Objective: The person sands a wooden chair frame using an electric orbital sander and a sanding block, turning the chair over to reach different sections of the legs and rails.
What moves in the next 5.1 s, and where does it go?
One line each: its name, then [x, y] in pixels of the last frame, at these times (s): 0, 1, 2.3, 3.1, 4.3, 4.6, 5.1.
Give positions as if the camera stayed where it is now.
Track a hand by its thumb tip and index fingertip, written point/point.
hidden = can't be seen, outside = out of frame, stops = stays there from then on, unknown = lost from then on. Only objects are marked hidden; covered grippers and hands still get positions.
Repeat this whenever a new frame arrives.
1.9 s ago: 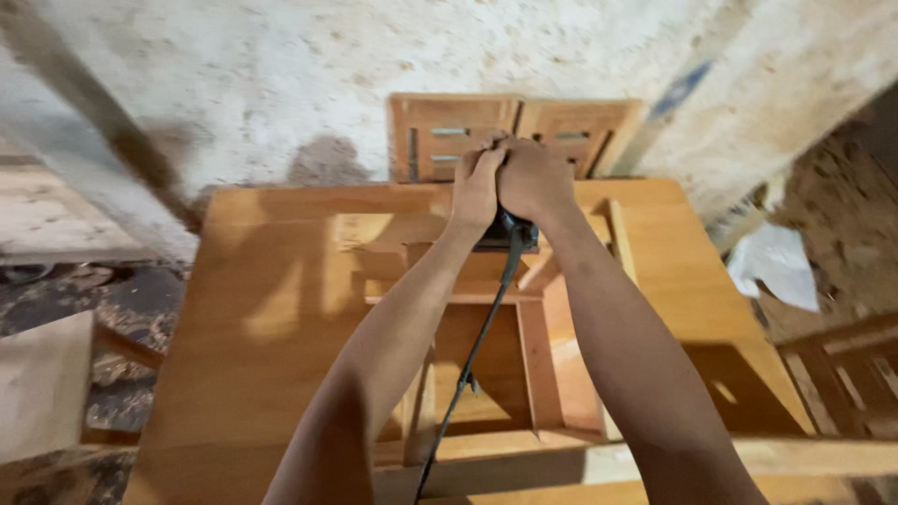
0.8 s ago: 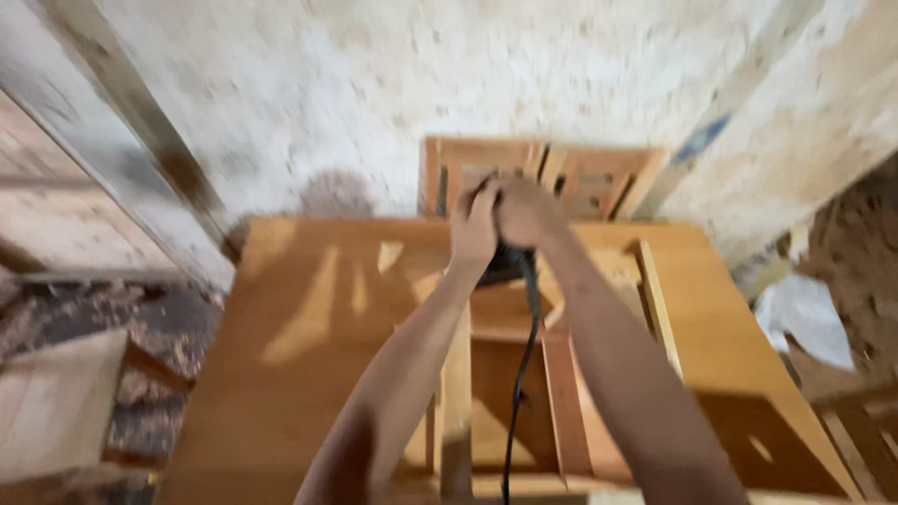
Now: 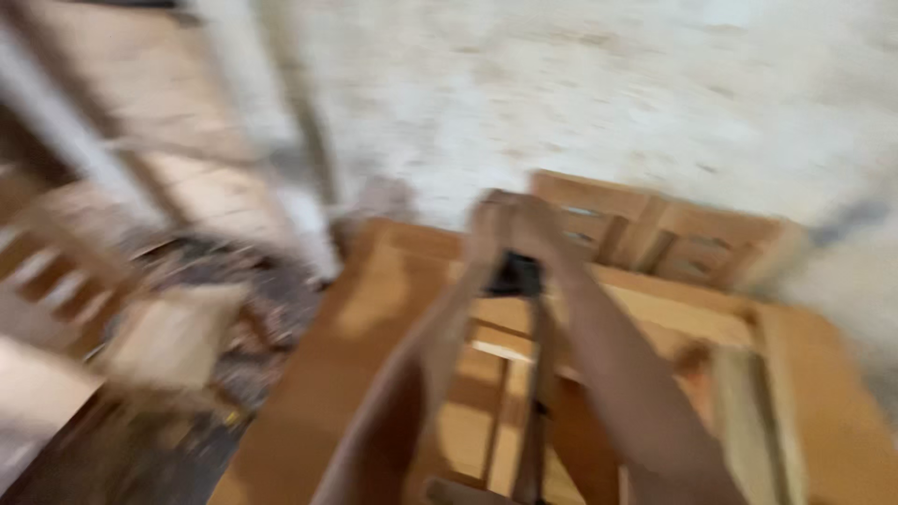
blue electric orbital sander: [514, 272] [629, 313] [539, 284] [507, 293] [473, 295] [529, 296] [469, 295]
unfinished wooden chair frame: [631, 414] [631, 414] [631, 414] [579, 467] [584, 463] [586, 457] [582, 470]
left hand: [506, 209]/[510, 200] [636, 239]/[650, 234] [500, 360]/[482, 323] [514, 454]/[520, 394] [518, 454]/[524, 393] [517, 451]/[529, 400] [516, 455]/[526, 393]
right hand: [498, 218]/[501, 224] [634, 255]/[634, 251] [526, 261]/[538, 246] [504, 278]/[490, 246] [474, 286]/[461, 264] [534, 289]/[519, 264] [482, 292]/[457, 256]

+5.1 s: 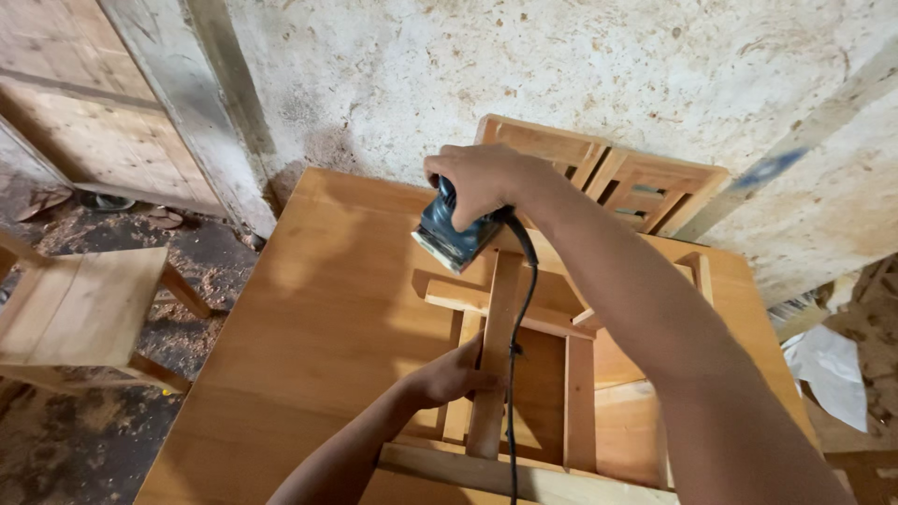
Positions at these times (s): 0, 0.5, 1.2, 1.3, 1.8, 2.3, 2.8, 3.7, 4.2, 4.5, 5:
blue electric orbital sander: [455, 229] [538, 228] [612, 248] [645, 254] [572, 240] [537, 240] [668, 278] [667, 249] [664, 243] [662, 279] [768, 460]
unfinished wooden chair frame: [578, 379] [583, 367] [604, 380] [603, 377] [599, 374] [606, 387] [625, 383] [633, 373] [633, 377] [621, 386] [635, 378]
left hand: [501, 381]/[507, 326] [502, 375]/[510, 329] [499, 376]/[507, 331] [498, 375]/[506, 333] [493, 375]/[498, 330] [488, 376]/[499, 335] [493, 376]/[505, 336] [493, 378]/[504, 337] [485, 380]/[498, 339] [484, 370]/[497, 332] [497, 353]/[500, 339]
right hand: [468, 224]/[440, 189] [548, 228]/[533, 188] [619, 249]/[618, 203] [651, 258]/[658, 202] [562, 234]/[567, 181] [521, 222]/[532, 180] [674, 268]/[696, 213] [675, 229]/[700, 188] [668, 227]/[690, 188] [670, 261]/[692, 214] [772, 478]/[839, 438]

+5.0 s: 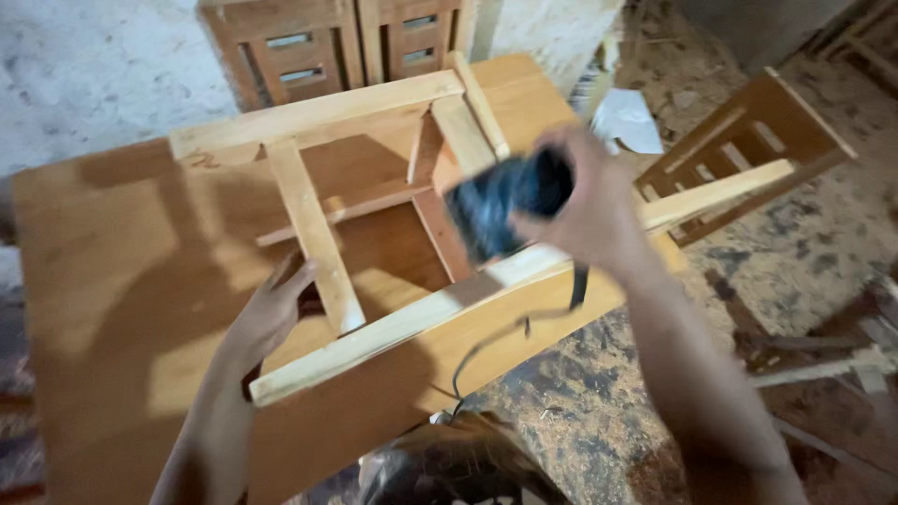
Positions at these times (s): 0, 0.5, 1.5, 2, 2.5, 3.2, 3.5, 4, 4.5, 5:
blue electric orbital sander: [505, 201] [418, 336] [692, 183] [586, 228] [396, 340] [145, 451] [242, 387] [521, 291] [776, 187] [759, 235]
unfinished wooden chair frame: [435, 210] [447, 219] [445, 228] [454, 223] [451, 221] [395, 230] [455, 219] [451, 213] [451, 213] [430, 213]
left hand: [310, 267]/[315, 254] [279, 387]/[291, 366] [268, 385]/[276, 387] [253, 390]/[271, 364] [168, 425]/[237, 353] [93, 497]/[168, 398] [204, 413]/[242, 363] [219, 376]/[226, 344] [213, 373]/[203, 354] [198, 457]/[185, 415]
right hand: [512, 211]/[536, 150] [420, 361]/[405, 279] [692, 171]/[710, 125] [583, 220]/[597, 161] [406, 338]/[402, 265] [147, 484]/[120, 412] [238, 434]/[228, 371] [498, 290]/[511, 223] [776, 170]/[808, 142] [765, 242]/[823, 227]

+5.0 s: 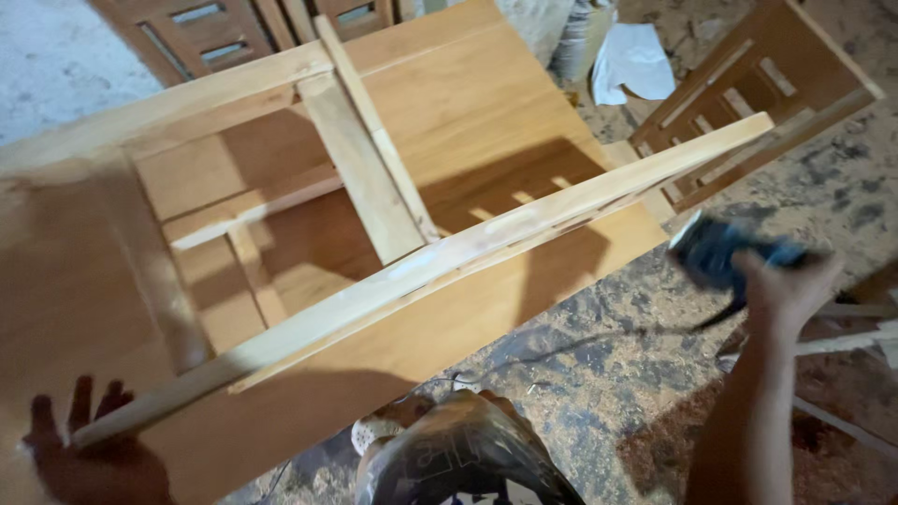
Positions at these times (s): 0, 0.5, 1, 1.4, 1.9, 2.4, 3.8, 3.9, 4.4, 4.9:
blue electric orbital sander: [730, 254] [539, 357] [313, 386] [189, 444] [163, 430] [158, 418] [159, 444] stops
unfinished wooden chair frame: [351, 203] [375, 198] [372, 197] [372, 197] [372, 197] [372, 197] [372, 197] [372, 197] [372, 197] [378, 216]
left hand: [30, 456]/[37, 409] [15, 433]/[58, 375] [312, 466]/[330, 450] [218, 438]/[250, 419] [204, 437]/[194, 428] [193, 426]/[162, 431] [231, 442]/[178, 459] [234, 441]/[182, 458] [227, 409]/[228, 386] [165, 425]/[203, 336]
right hand: [740, 262]/[816, 250] [550, 370]/[587, 352] [332, 399]/[350, 359] [211, 452]/[207, 408] [221, 465]/[210, 408] [316, 453]/[325, 415] [594, 268]/[591, 265] [615, 252]/[611, 251] [643, 232]/[619, 227] [618, 217]/[598, 204]

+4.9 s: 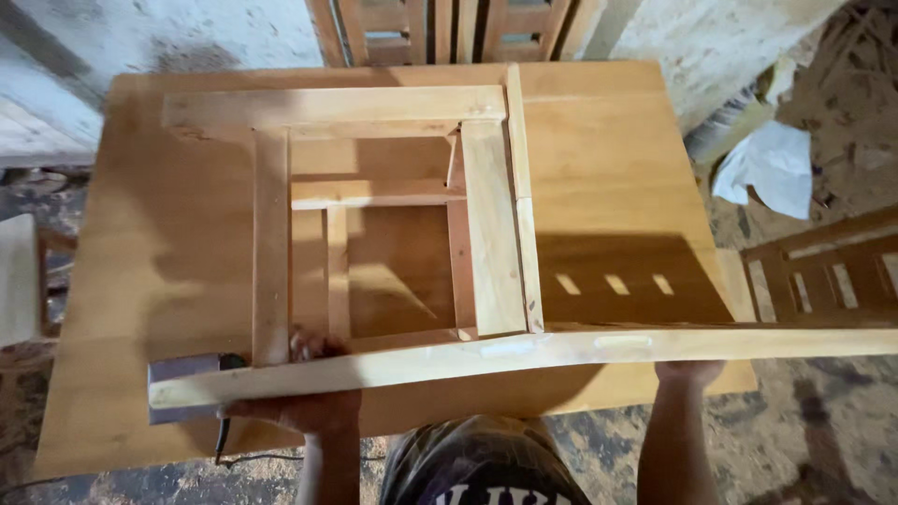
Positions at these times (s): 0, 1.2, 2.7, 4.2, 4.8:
blue electric orbital sander: [194, 386] [194, 386] hidden hidden [235, 330]
unfinished wooden chair frame: [477, 252] [503, 185] [503, 201] [476, 209] [530, 206]
left hand: [226, 418]/[282, 335] [497, 121]/[477, 68] [560, 67]/[560, 92] [572, 116]/[527, 97] [237, 313]/[197, 295]
right hand: [728, 333]/[709, 309] [791, 231]/[779, 227] [717, 271]/[708, 266] [677, 297]/[651, 292] [718, 303]/[726, 294]

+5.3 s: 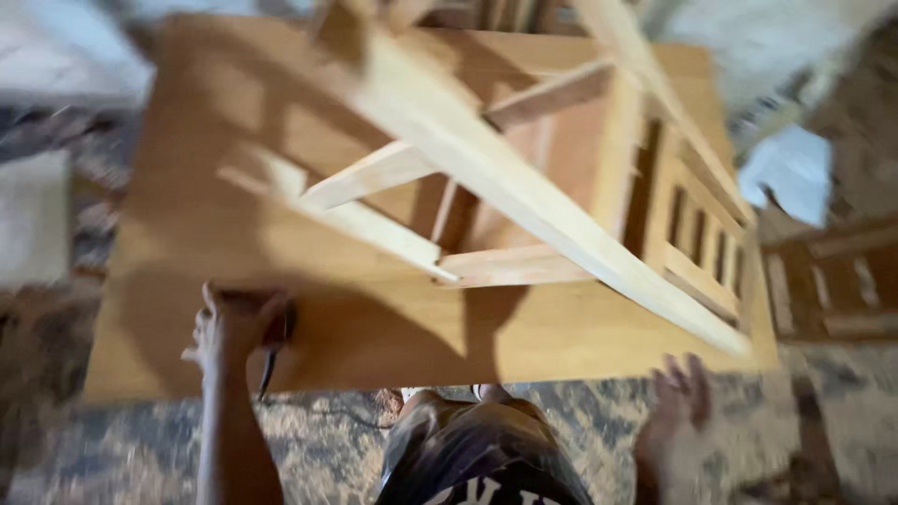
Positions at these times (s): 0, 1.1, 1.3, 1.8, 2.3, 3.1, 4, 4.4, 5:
blue electric orbital sander: [264, 320] [616, 416] [653, 411] [785, 394] [777, 368] [631, 283] [389, 75] [468, 130] [407, 75]
unfinished wooden chair frame: [561, 189] [561, 189] [561, 189] [561, 189] [569, 189] [567, 198] [530, 209] [542, 197] [543, 202]
left hand: [281, 295]/[202, 279] [589, 403]/[578, 322] [629, 419]/[612, 324] [623, 358]/[603, 289] [368, 183]/[340, 147] [414, 181]/[417, 172] [408, 173]/[409, 153] [387, 153]/[393, 154] [394, 155]/[415, 135]
right hand: [670, 386]/[696, 365] [619, 454]/[665, 402] [657, 444]/[708, 398] [794, 416]/[857, 396] [792, 377]/[832, 351] [653, 288]/[701, 229] [411, 80]/outside [511, 135]/[492, 13] [427, 63]/outside

